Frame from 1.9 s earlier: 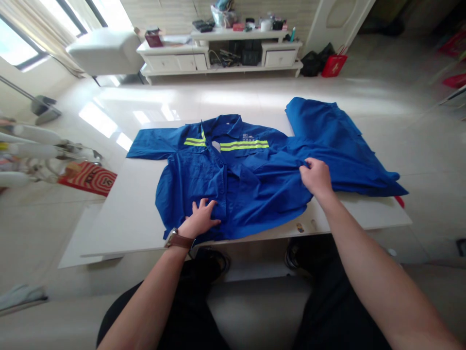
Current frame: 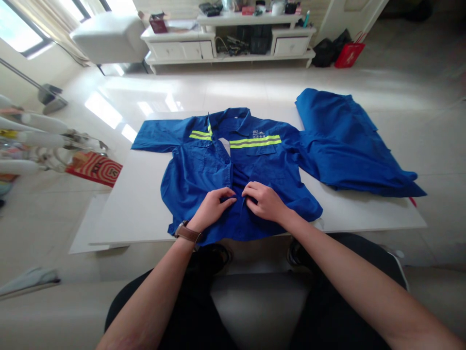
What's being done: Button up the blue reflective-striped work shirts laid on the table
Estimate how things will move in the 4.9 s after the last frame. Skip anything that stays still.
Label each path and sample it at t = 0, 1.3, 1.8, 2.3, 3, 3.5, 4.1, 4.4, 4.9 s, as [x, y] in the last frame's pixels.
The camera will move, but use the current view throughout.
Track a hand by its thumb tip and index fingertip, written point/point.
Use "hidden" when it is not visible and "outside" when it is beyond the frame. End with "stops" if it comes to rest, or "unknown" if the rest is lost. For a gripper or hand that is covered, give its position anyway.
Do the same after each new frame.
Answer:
left hand: [236, 198]/[237, 197] [235, 202]/[233, 196] [237, 199]/[233, 194] [237, 200]/[234, 194] [239, 199]/[236, 195] [241, 200]/[238, 206] [241, 200]/[239, 207] [237, 196]/[236, 201] [238, 196]/[238, 202]

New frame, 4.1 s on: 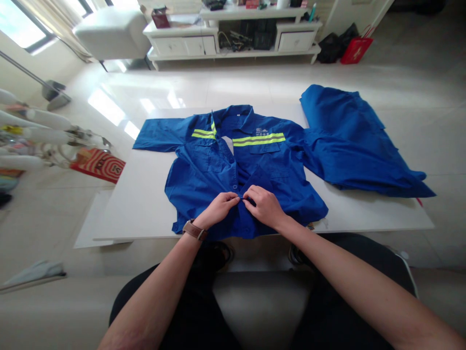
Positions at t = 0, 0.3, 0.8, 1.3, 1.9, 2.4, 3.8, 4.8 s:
left hand: [244, 198]/[242, 205] [240, 194]/[239, 199] [242, 194]/[241, 200] [244, 198]/[244, 202] [245, 200]/[237, 205] [243, 203]/[238, 207] [243, 198]/[240, 205] [216, 223]/[208, 222]
right hand: [245, 200]/[245, 202] [244, 197]/[244, 199] [247, 198]/[243, 201] [244, 198]/[245, 200] [247, 196]/[248, 199] [246, 198]/[248, 201] [244, 199]/[246, 202] [269, 188]/[269, 189]

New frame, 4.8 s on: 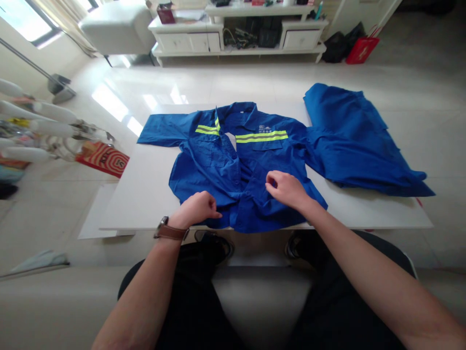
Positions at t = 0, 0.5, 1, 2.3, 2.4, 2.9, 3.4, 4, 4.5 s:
blue work shirt with reflective stripes: [243, 167] [246, 172] [245, 193] [249, 180] stops
left hand: [218, 216]/[211, 215] [188, 210]/[190, 206] [175, 245]/[185, 238] [254, 196]/[253, 197] [254, 198]/[254, 199] [264, 197]/[257, 200] [262, 196]/[255, 199] [260, 191]/[251, 194] [255, 192]/[251, 190]
right hand: [271, 184]/[271, 185] [330, 200]/[320, 192] [346, 240]/[332, 230] [260, 195]/[257, 198] [259, 195]/[256, 197] [260, 193]/[257, 193] [261, 199]/[261, 198] [261, 197]/[260, 195] [261, 195]/[260, 195]

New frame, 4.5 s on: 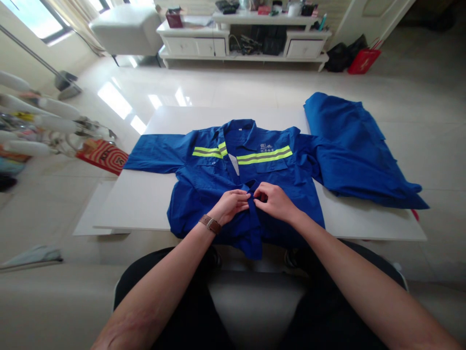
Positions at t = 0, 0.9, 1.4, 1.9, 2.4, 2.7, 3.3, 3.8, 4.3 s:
left hand: [250, 196]/[247, 194] [254, 197]/[249, 193] [254, 201]/[249, 192] [250, 208]/[252, 200] [236, 200]/[241, 196] [235, 201]/[237, 199] [236, 195]/[238, 194] [240, 192]/[243, 193] [246, 195]/[248, 195]
right hand: [256, 200]/[255, 200] [256, 195]/[256, 198] [254, 194]/[256, 198] [253, 200]/[255, 205] [256, 198]/[245, 192] [253, 204]/[245, 203] [254, 196]/[255, 192] [255, 194]/[255, 188] [250, 193]/[250, 188]

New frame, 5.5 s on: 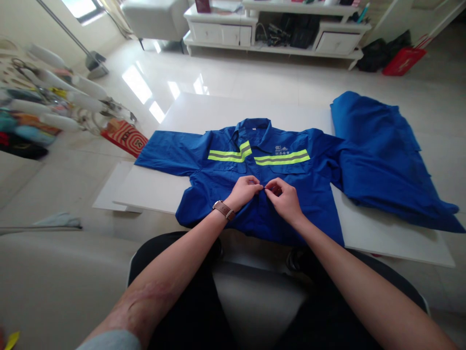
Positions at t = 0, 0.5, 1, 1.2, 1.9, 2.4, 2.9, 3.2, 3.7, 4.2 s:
blue work shirt with reflective stripes: [260, 184] [261, 185] [260, 185] [257, 190] [256, 199] [254, 199] [256, 199] stops
left hand: [262, 187]/[260, 186] [265, 192]/[262, 186] [261, 197]/[263, 188] [250, 194]/[253, 191] [253, 193]/[247, 191] [247, 188]/[244, 191] [251, 185]/[248, 193] [251, 189]/[251, 186] [255, 192]/[258, 187] [255, 186]/[258, 188]
right hand: [266, 189]/[265, 190] [268, 186]/[268, 188] [265, 194]/[264, 193] [261, 204]/[261, 204] [254, 205]/[257, 202] [263, 202]/[254, 193] [265, 189]/[266, 193] [270, 189]/[270, 187] [275, 186]/[277, 187] [268, 187]/[269, 186]

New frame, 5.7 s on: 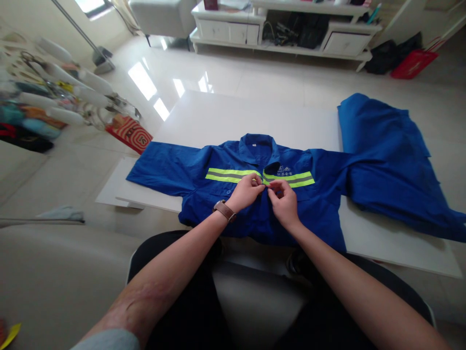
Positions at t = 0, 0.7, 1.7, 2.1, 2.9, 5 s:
blue work shirt with reflective stripes: [262, 201] [262, 201] [258, 200] [253, 191] [245, 173] [235, 173]
left hand: [264, 187]/[261, 186] [263, 189]/[259, 180] [249, 199]/[248, 175] [243, 208]/[242, 178] [245, 201]/[253, 177] [190, 132]/[217, 136]
right hand: [268, 188]/[269, 185] [268, 190]/[265, 184] [277, 200]/[277, 186] [274, 210]/[274, 185] [273, 195]/[272, 178] [325, 91]/[317, 92]

